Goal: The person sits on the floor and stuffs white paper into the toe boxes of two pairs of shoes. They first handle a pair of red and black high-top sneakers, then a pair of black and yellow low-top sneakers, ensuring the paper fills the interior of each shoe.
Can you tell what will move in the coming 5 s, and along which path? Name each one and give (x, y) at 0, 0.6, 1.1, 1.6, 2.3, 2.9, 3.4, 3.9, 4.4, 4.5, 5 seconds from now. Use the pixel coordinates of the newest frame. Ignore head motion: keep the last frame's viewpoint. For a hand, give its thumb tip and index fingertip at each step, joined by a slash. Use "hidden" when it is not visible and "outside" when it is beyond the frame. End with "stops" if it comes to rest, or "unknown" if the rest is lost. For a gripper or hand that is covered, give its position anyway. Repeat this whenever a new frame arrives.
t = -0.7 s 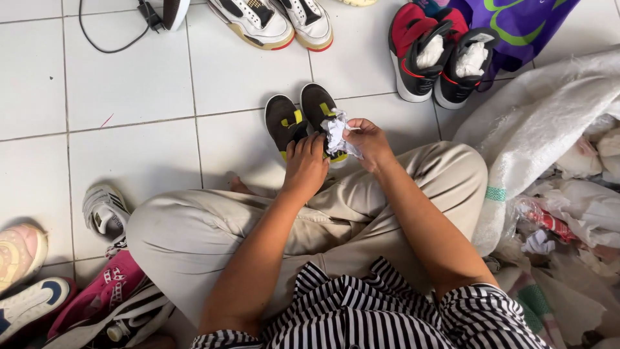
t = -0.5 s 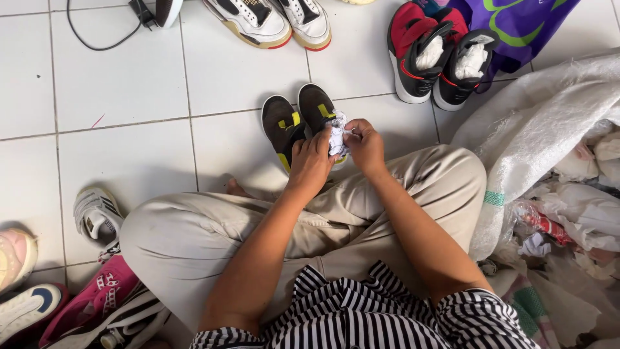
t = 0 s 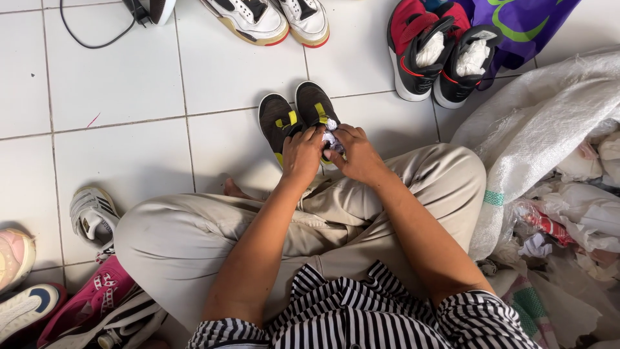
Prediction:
crumpled white paper wad: (332, 138) (330, 132) (328, 127) (326, 126) (328, 127) (328, 127) (328, 127) (328, 127) (328, 127) (328, 127) hidden
cream-white tissue paper wad: hidden hidden hidden hidden hidden hidden hidden hidden (531, 178) (452, 148) (327, 127)
small bluish-white crumpled paper: (535, 245) (535, 245) (535, 245) (535, 245) (535, 245) (535, 245) (537, 235) (541, 223) (545, 206) (466, 175) (347, 136)
left hand: (322, 143)/(324, 128) (322, 151)/(317, 127) (330, 157)/(321, 144) (318, 154)/(320, 138) (319, 161)/(319, 125) (442, 161)/(462, 151) (521, 230)/(528, 231) (515, 230)/(520, 229) (516, 199)/(521, 162) (451, 164)/(444, 128) (315, 128)/(312, 119)
right hand: (327, 148)/(332, 133) (333, 134)/(334, 133) (330, 142)/(330, 137) (321, 152)/(324, 143) (321, 151)/(324, 140) (576, 220)/(576, 210) (533, 244)/(564, 225) (488, 243)/(499, 239) (545, 202)/(564, 190) (464, 171)/(477, 156) (344, 125)/(340, 112)

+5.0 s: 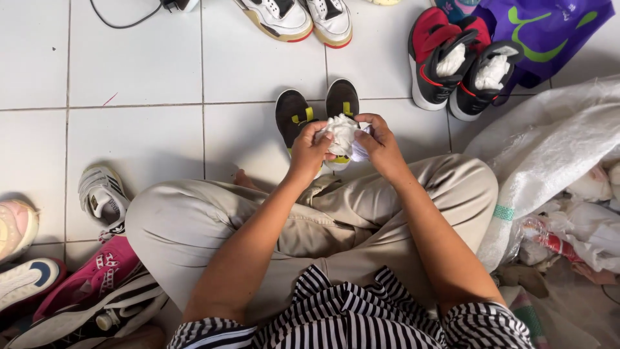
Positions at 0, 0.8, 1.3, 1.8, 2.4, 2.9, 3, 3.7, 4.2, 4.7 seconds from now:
small bluish-white crumpled paper: (360, 145) (353, 160) (358, 159) (362, 158) hidden hidden hidden (318, 141) (305, 139) hidden
black and yellow sneaker, left foot: (294, 120) (294, 120) (294, 120) (294, 120) (294, 120) (294, 120) (294, 120) (299, 136) (292, 140) (301, 131)
black and yellow sneaker, right foot: (342, 109) (342, 109) (337, 117) (338, 117) (339, 115) (337, 116) (336, 116) (335, 125) stops
left hand: (329, 134)/(327, 125) (337, 156)/(332, 130) (340, 160)/(339, 147) (336, 162)/(335, 143) (337, 159)/(336, 154) (337, 159)/(338, 145) (335, 157)/(340, 140) (306, 134)/(305, 121) (300, 136)/(299, 130) (317, 139)/(311, 133)
right hand: (359, 134)/(356, 121) (351, 137)/(358, 129) (348, 135)/(356, 135) (352, 139)/(351, 140) (353, 140)/(353, 134) (348, 136)/(349, 130) (348, 137)/(351, 131) (329, 140)/(325, 126) (306, 152)/(303, 141) (311, 171)/(313, 162)

